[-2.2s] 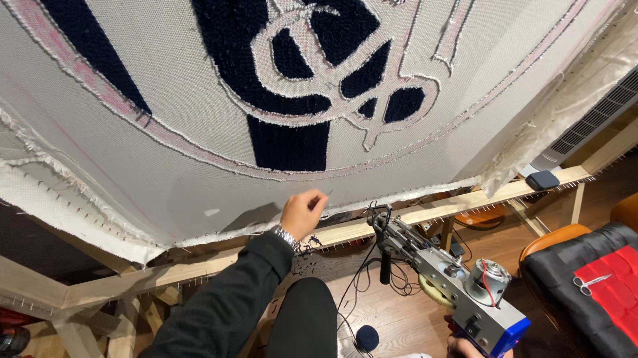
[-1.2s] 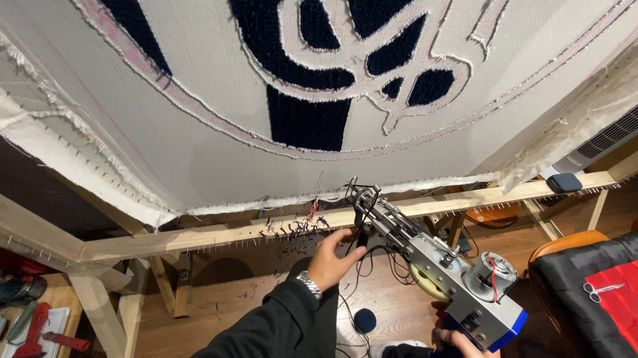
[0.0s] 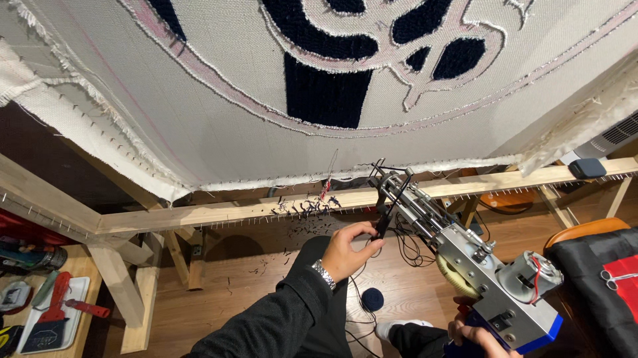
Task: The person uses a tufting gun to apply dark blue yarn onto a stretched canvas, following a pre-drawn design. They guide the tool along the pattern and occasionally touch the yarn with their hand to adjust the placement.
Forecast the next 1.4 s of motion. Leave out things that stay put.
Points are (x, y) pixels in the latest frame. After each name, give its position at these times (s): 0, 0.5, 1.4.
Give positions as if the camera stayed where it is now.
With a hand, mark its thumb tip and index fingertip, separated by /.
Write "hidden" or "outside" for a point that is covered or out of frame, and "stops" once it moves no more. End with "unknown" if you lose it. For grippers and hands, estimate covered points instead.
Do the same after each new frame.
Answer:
silver and blue tufting gun: (476, 268) (474, 275) (466, 257)
left hand: (381, 247)/(377, 240) (324, 223)/(311, 203) (318, 219)/(320, 213)
right hand: (455, 341)/(443, 353) (393, 327)/(386, 344) (435, 256)/(437, 259)

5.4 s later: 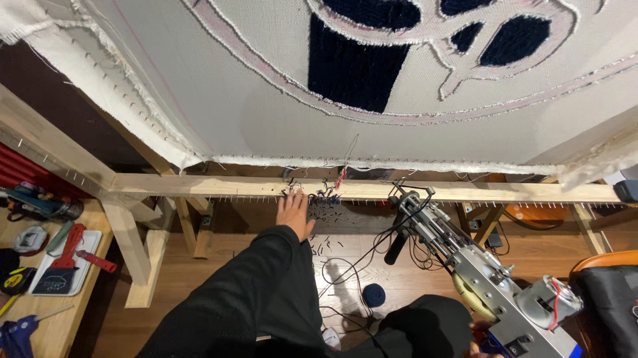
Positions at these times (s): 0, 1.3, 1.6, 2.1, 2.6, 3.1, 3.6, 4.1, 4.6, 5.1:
silver and blue tufting gun: (485, 283) (522, 243) (508, 238) (454, 220) (445, 211) (443, 205) (439, 194) (426, 179) (428, 181) (433, 177)
left hand: (318, 224)/(307, 197) (411, 196)/(408, 199) (402, 189)/(403, 197) (383, 173)/(354, 178) (379, 169)/(351, 173) (377, 165)/(349, 171) (374, 156)/(347, 161) (371, 136)/(340, 142) (376, 136)/(337, 133) (379, 128)/(338, 123)
right hand: outside/(463, 323) (505, 319)/(502, 301) (490, 311)/(502, 301) (431, 275)/(437, 266) (427, 264)/(425, 255) (424, 258)/(423, 250) (422, 248)/(424, 242) (407, 228)/(413, 224) (410, 233)/(411, 240) (413, 231)/(415, 230)

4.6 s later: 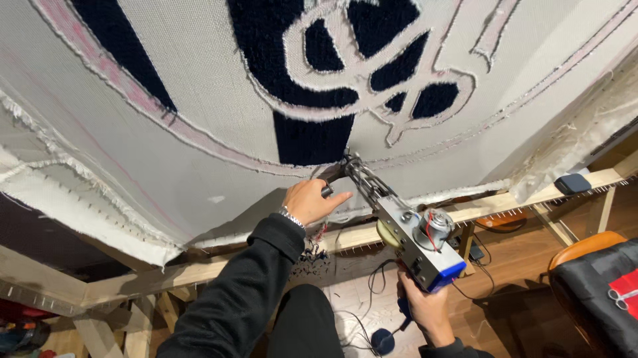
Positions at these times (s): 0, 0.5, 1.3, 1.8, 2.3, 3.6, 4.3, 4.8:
silver and blue tufting gun: (407, 228) (410, 224) (416, 213) (418, 203) (424, 196) (494, 246) (475, 260) (490, 259)
left hand: (351, 198)/(317, 203) (353, 191)/(316, 196) (356, 178)/(316, 184) (357, 169)/(318, 181) (360, 159)/(318, 170) (406, 220)/(395, 221) (396, 246)/(391, 252) (363, 143)/(365, 125)
right hand: (403, 278)/(406, 285) (405, 275)/(407, 274) (407, 266)/(409, 261) (412, 261)/(417, 245) (416, 257)/(426, 246) (479, 308)/(475, 293) (468, 324)/(459, 299) (482, 323)/(472, 299)

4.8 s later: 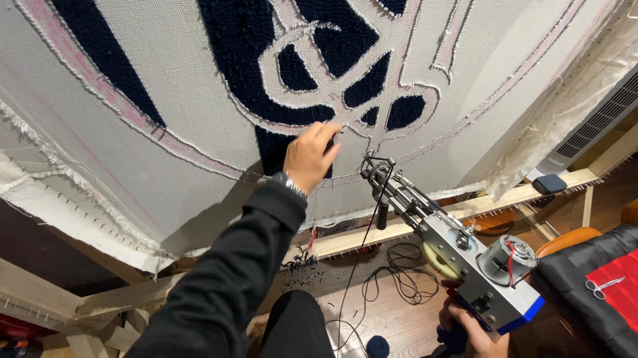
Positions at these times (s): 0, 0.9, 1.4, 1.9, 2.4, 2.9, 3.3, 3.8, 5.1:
silver and blue tufting gun: (459, 251) (453, 254) (444, 254) (411, 252) (419, 255) (418, 254) (412, 250) (408, 247) (385, 227)
left hand: (339, 149)/(340, 133) (328, 155)/(332, 150) (361, 223)/(366, 213) (345, 222)/(343, 240) (335, 198)/(334, 200) (339, 226)/(337, 209) (347, 231)/(353, 231) (347, 232)/(352, 229) (319, 203)/(312, 213)
right hand: (453, 310)/(445, 289) (449, 313)/(441, 293) (441, 311)/(433, 294) (412, 304)/(412, 293) (417, 309)/(421, 300) (418, 310)/(421, 299) (412, 304)/(413, 297) (409, 299)/(411, 290) (385, 274)/(389, 266)

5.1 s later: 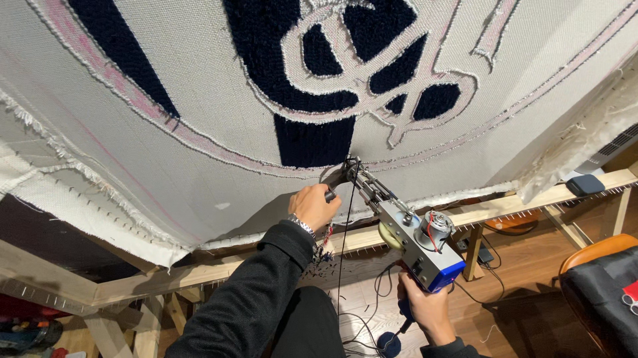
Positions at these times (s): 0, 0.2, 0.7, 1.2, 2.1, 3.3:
silver and blue tufting gun: (407, 230) (407, 231) (411, 228) (416, 222) (425, 212) (460, 224)
left hand: (336, 201)/(328, 212) (333, 201)/(326, 210) (334, 196)/(325, 206) (333, 187)/(326, 200) (337, 173)/(326, 187) (383, 201)/(390, 198)
right hand: (404, 279)/(409, 271) (405, 278)/(409, 269) (409, 279)/(414, 278) (411, 276)/(415, 268) (420, 266)/(424, 266) (451, 283)/(457, 287)

